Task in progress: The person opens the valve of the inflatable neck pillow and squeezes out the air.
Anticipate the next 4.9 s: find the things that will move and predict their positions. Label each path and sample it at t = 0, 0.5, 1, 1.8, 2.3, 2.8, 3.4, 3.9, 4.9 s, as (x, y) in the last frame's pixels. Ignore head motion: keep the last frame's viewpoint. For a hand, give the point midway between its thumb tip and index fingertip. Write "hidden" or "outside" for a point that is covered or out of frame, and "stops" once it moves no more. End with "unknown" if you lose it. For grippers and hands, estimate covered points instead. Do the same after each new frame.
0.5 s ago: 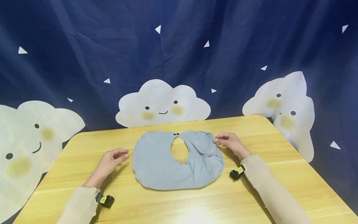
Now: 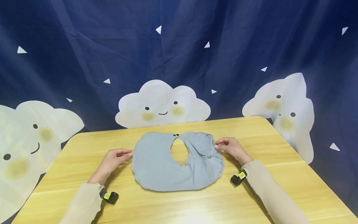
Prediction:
left hand: (130, 153) (131, 155) (131, 155) (131, 159) (129, 157) (127, 158) (126, 157) (125, 156) (126, 176)
right hand: (216, 146) (215, 149) (215, 150) (216, 150) (220, 150) (223, 148) (225, 149) (223, 144) (213, 136)

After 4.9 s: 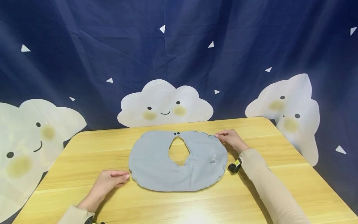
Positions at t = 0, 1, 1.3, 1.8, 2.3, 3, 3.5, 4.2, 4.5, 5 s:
left hand: (128, 176) (133, 178) (132, 177) (128, 176) (127, 180) (128, 181) (126, 151) (133, 142) (134, 143) (134, 147)
right hand: (215, 136) (214, 138) (214, 138) (219, 137) (219, 134) (226, 134) (230, 158) (226, 166) stops

